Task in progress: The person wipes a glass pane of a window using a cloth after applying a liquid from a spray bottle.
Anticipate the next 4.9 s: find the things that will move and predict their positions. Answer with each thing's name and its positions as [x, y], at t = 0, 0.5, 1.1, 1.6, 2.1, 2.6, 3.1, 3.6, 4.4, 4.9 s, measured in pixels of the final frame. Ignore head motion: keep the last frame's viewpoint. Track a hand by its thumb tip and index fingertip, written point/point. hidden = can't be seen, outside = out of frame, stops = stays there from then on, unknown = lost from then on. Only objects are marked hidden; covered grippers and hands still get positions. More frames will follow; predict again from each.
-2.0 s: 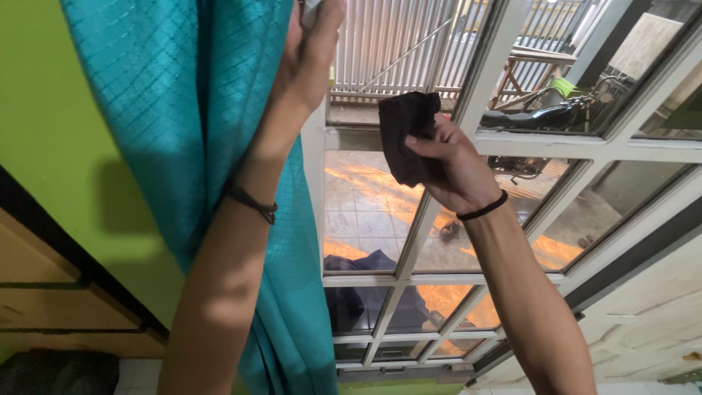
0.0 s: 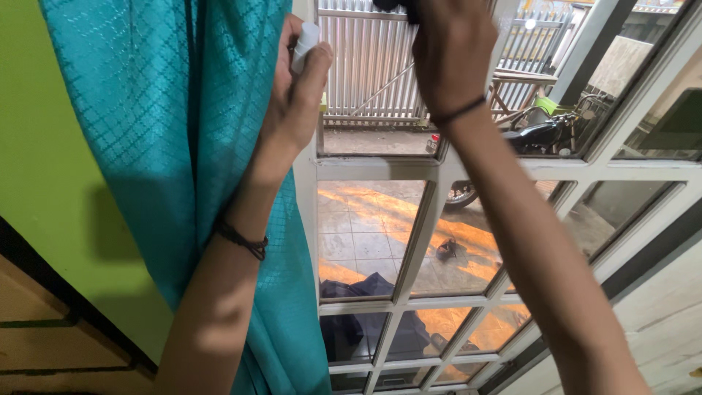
dark cleaning cloth: [399, 7] [368, 150] [337, 84] [349, 167] [447, 12] [389, 157] [359, 108] [331, 55] [388, 149] [439, 23]
left hand: [324, 47]/[315, 49] [323, 51]/[310, 42] [318, 53]/[309, 46] [316, 50]/[312, 55] [323, 50]/[311, 54] [319, 54]/[314, 43] [316, 41]/[311, 35] [318, 49]/[313, 48] [318, 45]/[310, 64] [317, 47]/[313, 41]
right hand: [436, 22]/[419, 3] [391, 153]/[372, 133] [346, 92]/[330, 60] [371, 175]/[346, 160] [473, 8]/[465, 12] [409, 173]/[386, 150] [384, 113]/[352, 93] [351, 74]/[334, 47] [412, 140]/[382, 130] [449, 44]/[431, 42]

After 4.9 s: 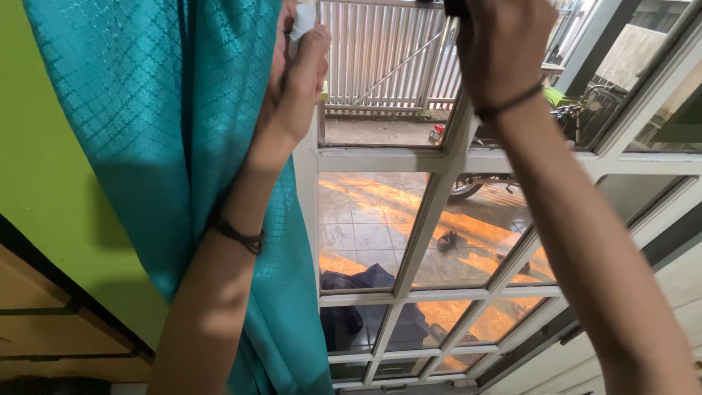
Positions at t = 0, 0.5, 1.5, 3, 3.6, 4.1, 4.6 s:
dark cleaning cloth: [452, 7] [398, 157] outside [464, 2] [390, 156] [335, 156] outside
left hand: [323, 31]/[319, 25] [332, 35]/[331, 27] [320, 30]/[315, 38] [319, 37]/[315, 38] [327, 38]/[322, 9] [324, 36]/[324, 31] [323, 39]/[318, 37]
right hand: [463, 30]/[443, 27] [410, 169]/[396, 150] [363, 9]/outside [476, 23]/[464, 13] [407, 171]/[394, 149] [356, 154]/[336, 135] outside

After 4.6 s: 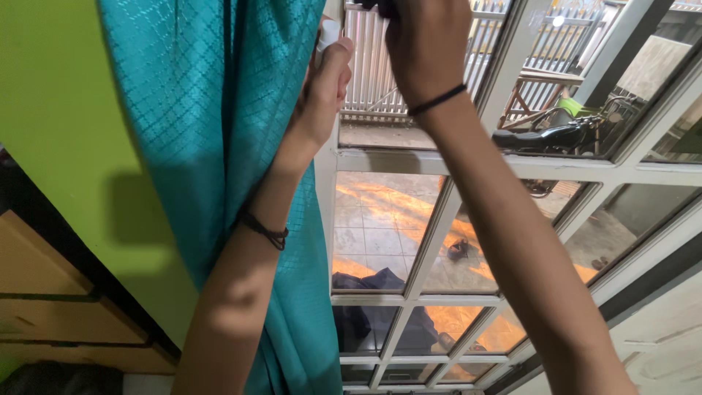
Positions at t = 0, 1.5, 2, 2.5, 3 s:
dark cleaning cloth: [378, 7] hidden [419, 151] [349, 156] [369, 11]
left hand: [349, 45]/[343, 43] [343, 56]/[342, 53] [355, 47]/[346, 53] [345, 45]/[340, 48] [347, 43]/[336, 82]

